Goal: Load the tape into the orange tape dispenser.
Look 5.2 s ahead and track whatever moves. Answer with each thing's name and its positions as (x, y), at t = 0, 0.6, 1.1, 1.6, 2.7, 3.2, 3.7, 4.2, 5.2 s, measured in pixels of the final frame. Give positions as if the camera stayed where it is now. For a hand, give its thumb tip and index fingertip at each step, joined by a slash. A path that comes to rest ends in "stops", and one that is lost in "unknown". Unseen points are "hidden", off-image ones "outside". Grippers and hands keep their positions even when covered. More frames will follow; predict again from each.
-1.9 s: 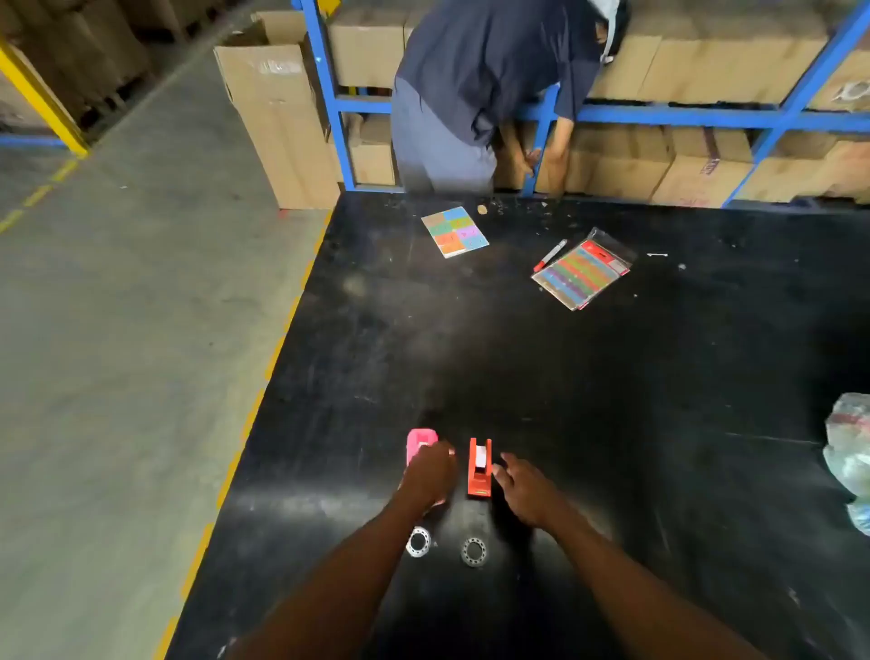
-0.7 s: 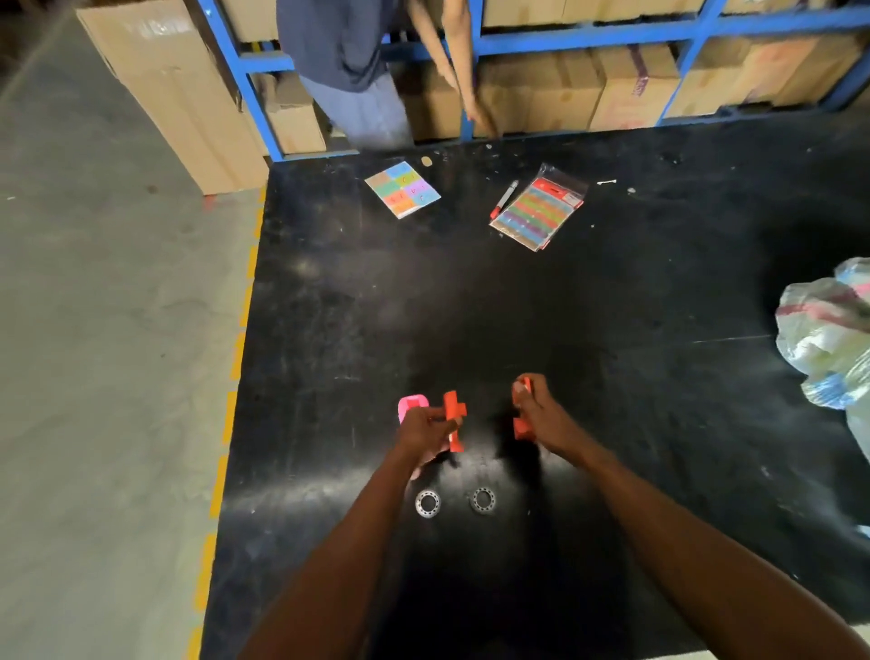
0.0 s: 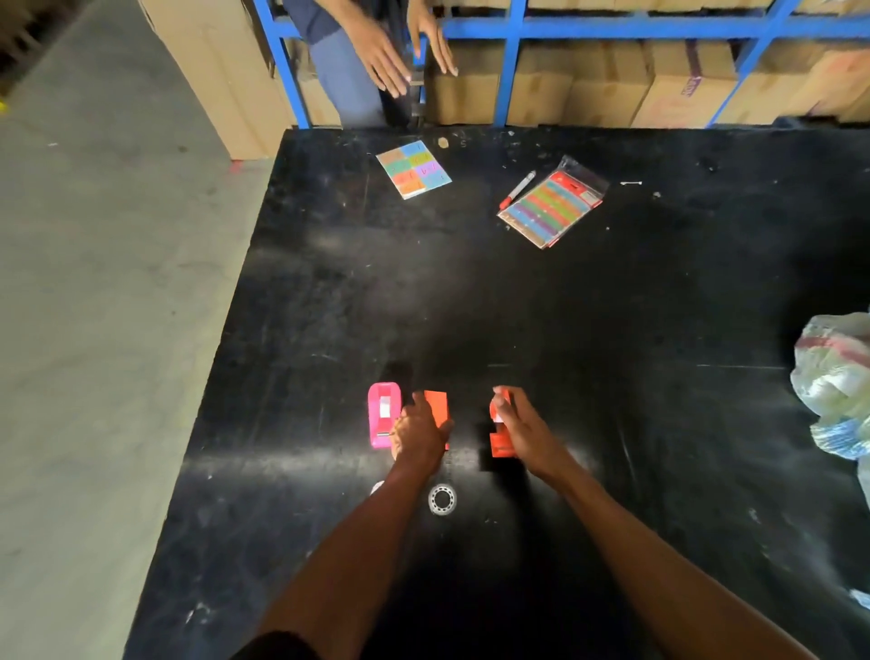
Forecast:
orange tape dispenser body: (502, 426) (491, 430) (497, 438) (544, 436) (487, 474) (473, 466) (476, 455) (479, 433) (474, 438)
orange dispenser side cover: (436, 412) (430, 424) (430, 424) (430, 424) (430, 424) (430, 424) (433, 435) (444, 395) (442, 446)
clear tape roll with patterned core: (442, 499) (442, 499) (442, 499) (442, 499) (447, 490) (449, 450) (474, 432) (478, 411) (474, 414)
white tape roll: hidden (486, 412) (484, 421) (498, 464) hidden hidden hidden (494, 473) (494, 473)
left hand: (449, 421)/(416, 395) (480, 421)/(480, 405) (483, 431)/(479, 417) (501, 475)/(496, 468) (456, 505)/(447, 483) (467, 481)/(458, 455) (439, 442)/(438, 417) (450, 414)/(437, 388) (459, 419)/(456, 393)
right hand: (497, 394)/(489, 397) (491, 397)/(475, 392) (497, 407)/(485, 411) (547, 406)/(535, 426) (485, 444)/(476, 447) (470, 439)/(463, 432) (486, 421)/(470, 410) (486, 398)/(474, 390) (484, 405)/(470, 394)

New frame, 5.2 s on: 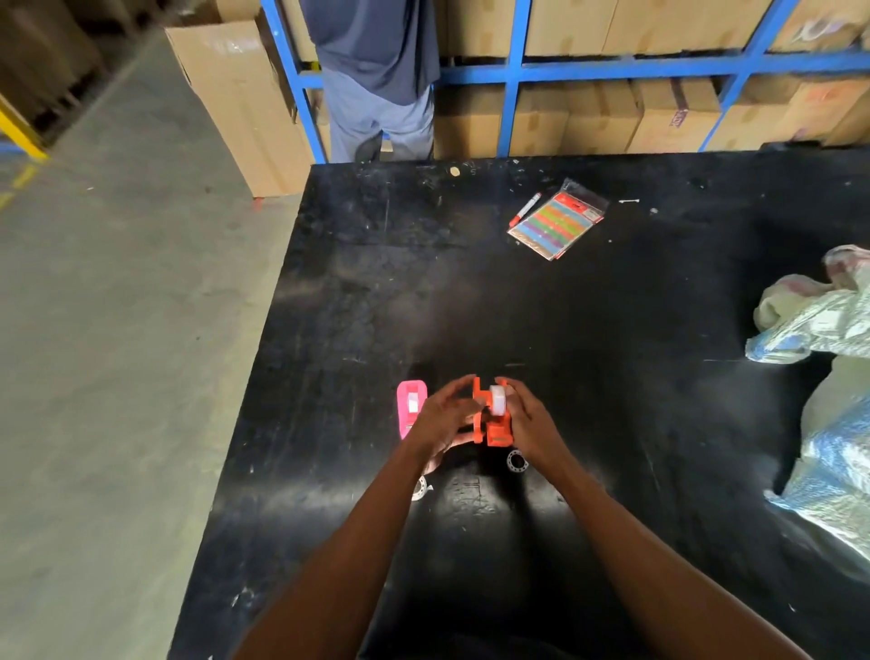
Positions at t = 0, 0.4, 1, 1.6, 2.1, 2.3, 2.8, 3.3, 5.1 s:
orange tape dispenser body: (499, 422) (489, 420) (479, 414) (474, 414) (471, 409) (468, 409) (471, 410) (472, 408) hidden
orange dispenser side cover: (477, 410) (473, 413) (466, 409) (463, 406) (461, 399) (461, 397) (463, 400) (462, 399) hidden
clear tape roll with patterned core: (498, 400) (487, 398) (476, 394) stops
left hand: (486, 400)/(481, 379) (479, 400)/(477, 382) (471, 397)/(476, 386) (459, 396)/(468, 390) (462, 396)/(459, 379) (464, 396)/(460, 383) (468, 394)/(464, 379) (466, 392)/(462, 375) unknown
right hand: (507, 390)/(493, 383) (497, 386)/(484, 380) (486, 382)/(474, 375) (478, 393)/(478, 375) (483, 385)/(482, 369) (479, 405)/(472, 383) (471, 393)/(469, 388) (480, 380)/(475, 385) (476, 429)/(471, 427)

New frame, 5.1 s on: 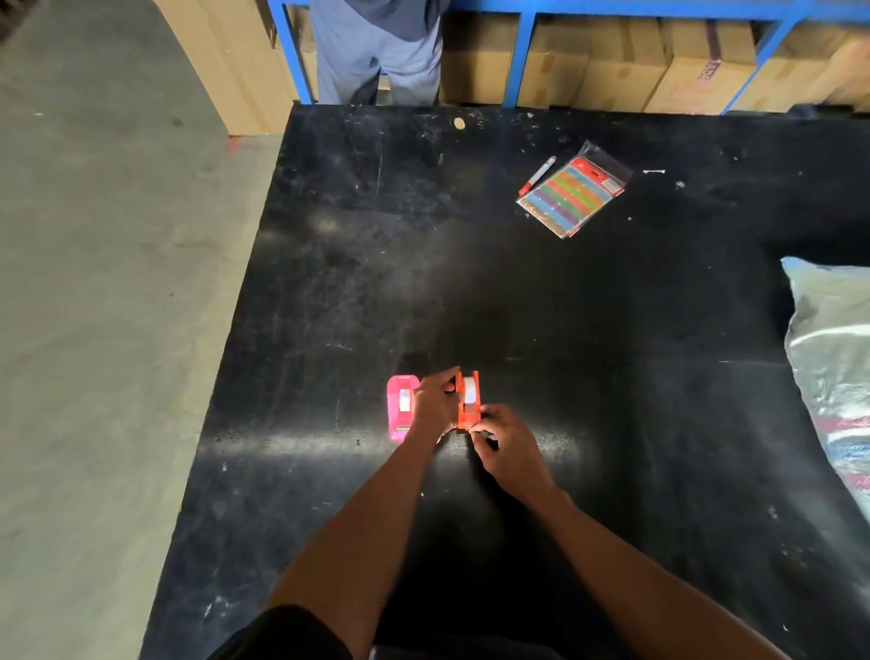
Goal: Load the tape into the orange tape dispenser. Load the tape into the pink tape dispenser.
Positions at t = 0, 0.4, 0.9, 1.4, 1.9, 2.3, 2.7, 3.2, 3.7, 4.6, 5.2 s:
clear tape roll with patterned core: (406, 492) (406, 492) (406, 492) (406, 492) (406, 492) (406, 492) (406, 492) (406, 492) (402, 491) (396, 437) (407, 408)
white tape roll: (405, 400) (405, 400) (405, 399) (408, 400) (406, 398) (412, 414) (414, 435) (446, 479) (448, 482) stops
right hand: (474, 435)/(468, 430) (478, 441)/(474, 440) (414, 417)/(415, 403) (414, 418)/(414, 395) (406, 408)/(407, 396) (416, 418)/(412, 410) (411, 454)/(413, 434) (446, 496)/(449, 468) (398, 520)/(397, 470) (384, 458)/(388, 428) (401, 427)/(406, 397)

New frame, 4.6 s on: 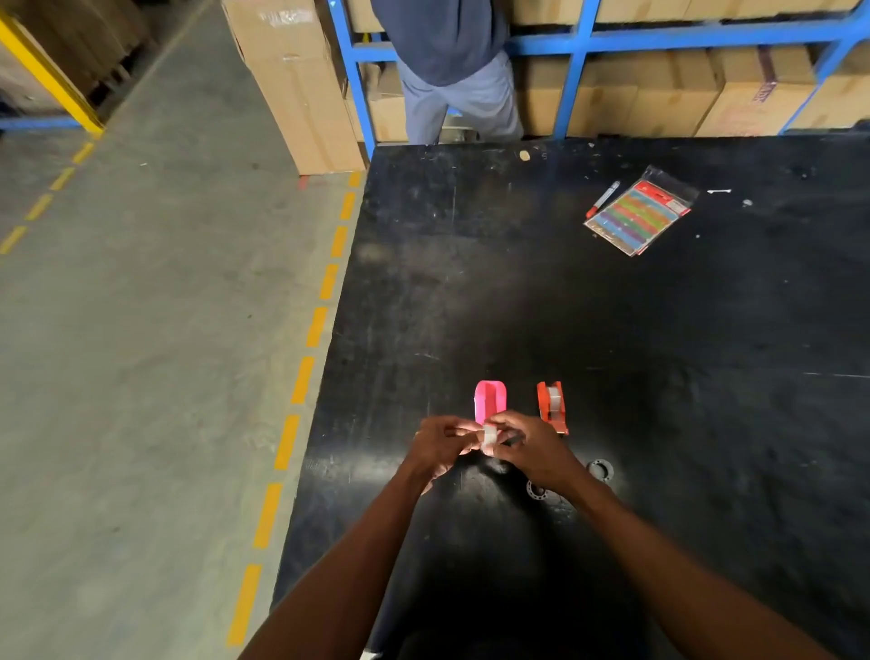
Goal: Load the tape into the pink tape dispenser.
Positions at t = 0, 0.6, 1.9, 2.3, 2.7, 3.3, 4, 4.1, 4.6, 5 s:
clear tape roll with patterned core: (491, 435) (497, 410) (495, 402) stops
left hand: (484, 438)/(482, 432) (472, 433)/(471, 422) (476, 405)/(487, 385) (492, 398)/(490, 379) (479, 407)/(487, 382) (484, 407)/(487, 379) (478, 406)/(490, 385) stops
right hand: (486, 452)/(486, 426) (496, 425)/(497, 400) (493, 406)/(494, 389) (494, 405)/(494, 390) (492, 405)/(491, 391) (499, 401)/(500, 403) (495, 403)/(491, 393) (494, 403)/(491, 394) (490, 404)/(494, 400) (498, 395)/(496, 389)

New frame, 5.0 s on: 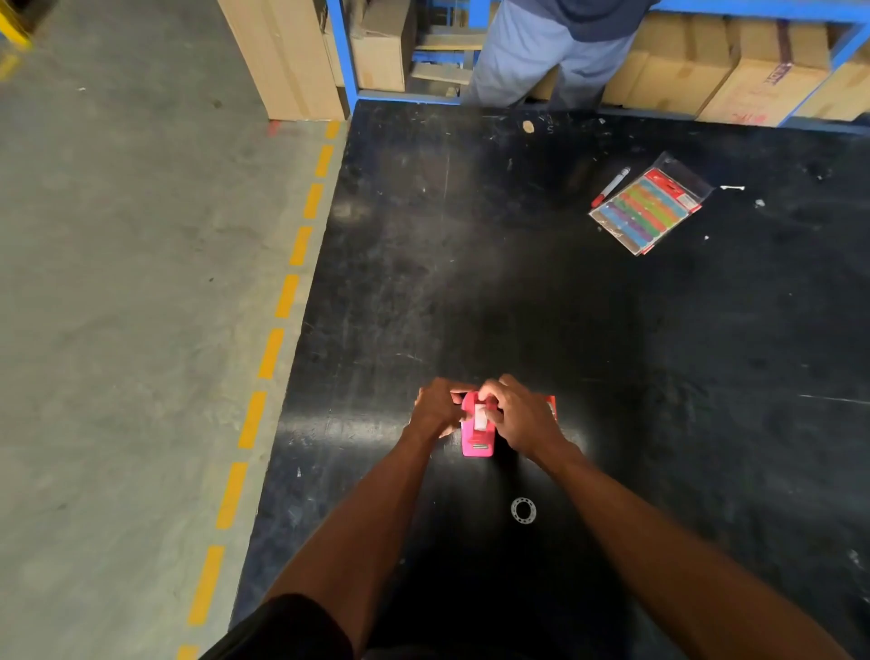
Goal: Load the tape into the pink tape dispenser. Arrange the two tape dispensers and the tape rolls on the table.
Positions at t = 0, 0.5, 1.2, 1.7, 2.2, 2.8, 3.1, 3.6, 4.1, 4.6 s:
white tape roll: hidden hidden (590, 495) (590, 495) (590, 495) (589, 501) (588, 503) (488, 484) (425, 428) (423, 425)
white tape roll: (523, 510) (523, 510) (523, 510) (523, 510) (523, 510) (523, 510) (527, 513) (433, 461) (395, 427) (396, 426)
left hand: (464, 421)/(477, 394) (466, 420)/(474, 394) (464, 419)/(473, 393) (463, 418)/(473, 394) (467, 416)/(471, 392) (537, 477)/(533, 463) (529, 538)/(540, 506) (442, 481)/(446, 450) (396, 440)/(400, 414) (397, 442)/(402, 411)
right hand: (488, 411)/(485, 403) (483, 427)/(482, 407) (488, 455)/(491, 458) (484, 461)/(488, 465) (487, 475)/(485, 464) (578, 501)/(587, 489) (582, 519)/(584, 493) (489, 490)/(488, 472) (438, 433)/(428, 414) (437, 431)/(426, 412)

